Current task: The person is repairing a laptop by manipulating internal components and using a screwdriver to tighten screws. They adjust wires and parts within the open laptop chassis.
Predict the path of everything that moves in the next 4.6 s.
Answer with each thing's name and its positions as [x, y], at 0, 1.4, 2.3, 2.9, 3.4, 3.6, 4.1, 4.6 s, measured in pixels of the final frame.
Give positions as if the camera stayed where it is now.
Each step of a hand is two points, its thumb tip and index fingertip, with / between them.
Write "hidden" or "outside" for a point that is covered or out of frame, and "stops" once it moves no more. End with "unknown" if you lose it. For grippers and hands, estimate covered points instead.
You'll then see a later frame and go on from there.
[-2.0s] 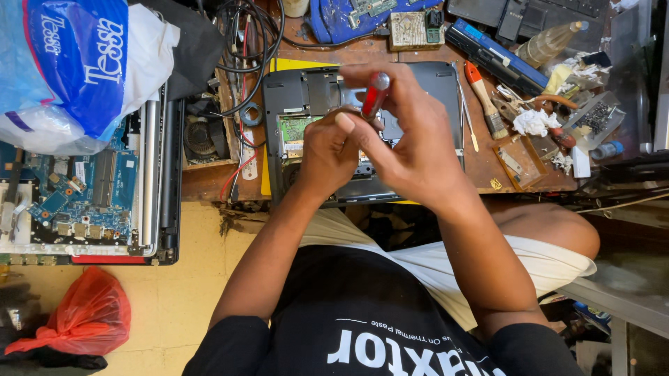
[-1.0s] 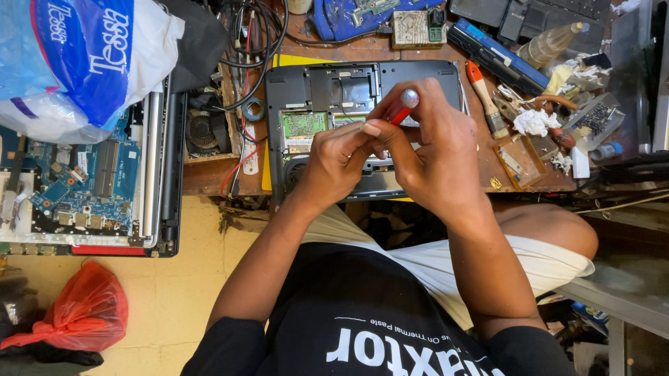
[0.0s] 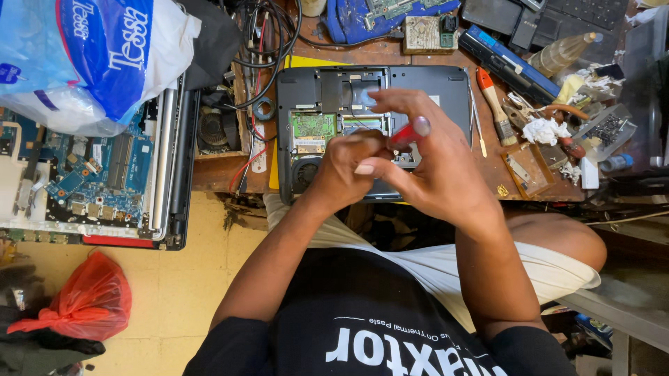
red-handled screwdriver: [398, 140] [402, 129] [425, 139] [365, 123] [356, 135] [338, 127] [326, 126] [329, 131]
left hand: [388, 155]/[384, 161] [382, 142]/[381, 150] [367, 148]/[380, 129] [315, 163]/[343, 141] [358, 149]/[351, 133] [330, 145]/[343, 150] [323, 151]/[330, 157] [330, 149]/[326, 162]
right hand: [358, 166]/[377, 111] [369, 131]/[411, 127] [407, 134]/[409, 123] [359, 128]/[362, 122] [335, 134]/[361, 129] [315, 141]/[317, 95] [308, 139]/[320, 106] [307, 140]/[312, 107]

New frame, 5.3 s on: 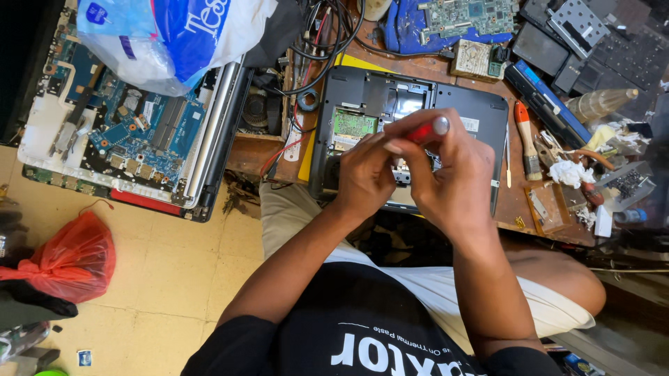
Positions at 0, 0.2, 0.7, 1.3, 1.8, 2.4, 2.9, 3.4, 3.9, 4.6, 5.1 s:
red-handled screwdriver: [412, 136] [414, 132] [484, 119] [518, 149] stops
left hand: [384, 157]/[400, 154] [387, 141]/[406, 153] [344, 132]/[335, 105] [341, 145]/[344, 112] [416, 163]/[428, 153] [441, 165]/[440, 169] [434, 163]/[441, 163] [426, 161]/[432, 168] [428, 160]/[434, 168] [400, 162]/[396, 162] [364, 132]/[375, 125]
right hand: [394, 135]/[398, 132] [390, 142]/[408, 103] [484, 147]/[472, 137] [517, 172]/[524, 166] [459, 162]/[459, 157] [456, 166]/[456, 162] [448, 170]/[449, 170] [447, 173]/[446, 171] [447, 174]/[447, 176] [450, 172]/[450, 166] [438, 161]/[438, 159]

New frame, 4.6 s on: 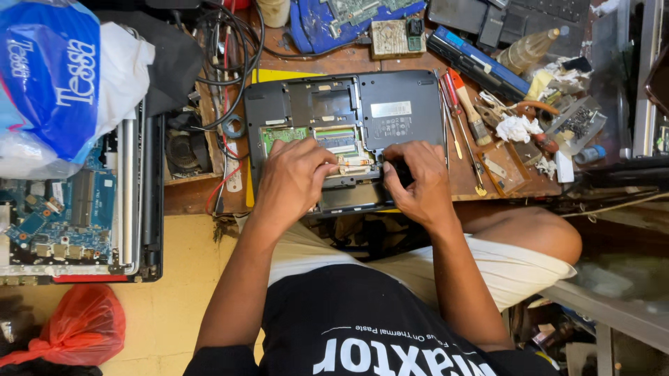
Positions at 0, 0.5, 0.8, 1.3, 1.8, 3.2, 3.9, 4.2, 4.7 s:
left hand: [333, 167]/[331, 167] [286, 148]/[295, 138] [273, 149]/[287, 139] [245, 149]/[257, 134] [274, 150]/[240, 119] [281, 157]/[251, 116] [283, 158]/[254, 115] [283, 157]/[255, 114] [289, 161]/[257, 110]
right hand: [386, 164]/[384, 158] [368, 158]/[367, 155] [312, 165]/[312, 156] [294, 153]/[294, 151] [293, 148]/[291, 146] [296, 158]/[295, 158] stops

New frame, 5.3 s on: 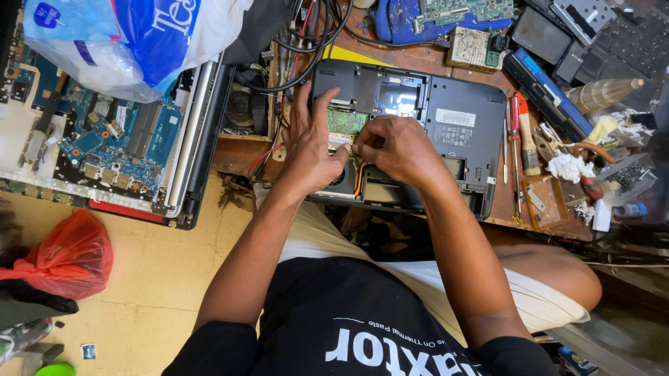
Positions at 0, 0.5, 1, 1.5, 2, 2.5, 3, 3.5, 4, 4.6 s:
red-handled screwdriver: [514, 145] [514, 145] [514, 145] [514, 145] [514, 145] [592, 145] [557, 192] [559, 208] [553, 214] [595, 244]
left hand: [343, 152]/[336, 89] [350, 146]/[329, 96] [368, 151]/[353, 110] [425, 163]/[426, 138] [421, 167]/[418, 147] [425, 167]/[420, 149] [455, 187]/[460, 173] [477, 210]/[481, 195] [478, 203]/[480, 204] [504, 207]/[503, 210]
right hand: [361, 147]/[357, 148] [419, 133]/[413, 129] [515, 155]/[511, 153] [503, 182]/[514, 184] [515, 179]/[523, 183] [574, 179]/[563, 175] [506, 206]/[508, 200] [503, 204]/[509, 202] [517, 210]/[522, 202] [546, 225]/[553, 230]

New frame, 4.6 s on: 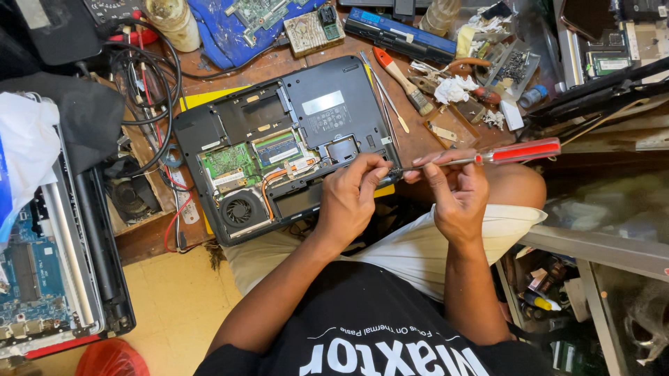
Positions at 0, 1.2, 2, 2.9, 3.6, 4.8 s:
red-handled screwdriver: [473, 160] [491, 153] [434, 114] [438, 96] [434, 97] [430, 107]
left hand: [382, 166]/[385, 169] [367, 154]/[359, 130] [380, 146]/[383, 125] [394, 129]/[415, 115] [420, 122]/[412, 116] [389, 126]/[400, 132]
right hand: [428, 163]/[437, 163] [452, 146]/[459, 150] [408, 120]/[415, 126] [425, 93]/[436, 75] [408, 84]/[454, 83] [394, 98]/[417, 59]

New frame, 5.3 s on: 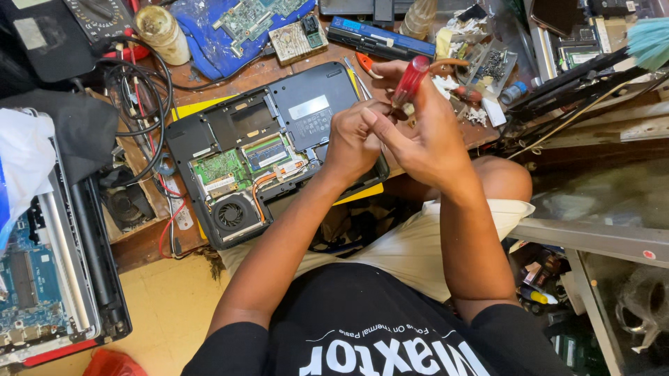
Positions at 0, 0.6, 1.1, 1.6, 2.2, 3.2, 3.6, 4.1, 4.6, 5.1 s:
red-handled screwdriver: [400, 100] [420, 106] [438, 118] [466, 114] [454, 118] [467, 121] [464, 120] [460, 119] [431, 117] [399, 119]
left hand: [376, 122]/[389, 132] [389, 178]/[375, 136] [388, 180]/[374, 137] [389, 161]/[379, 131] [375, 130]/[375, 128] [350, 124]/[356, 130] [349, 123]/[356, 128] [345, 122]/[353, 127] [319, 125]/[325, 128] [287, 137]/[295, 138]
right hand: [367, 113]/[379, 71] [391, 113]/[386, 98] [393, 121]/[392, 120] [446, 106]/[441, 108] [433, 109]/[428, 112] [433, 112]/[428, 112] [424, 112]/[419, 113] [420, 110]/[415, 112] [389, 110]/[386, 111] [357, 117]/[355, 118]

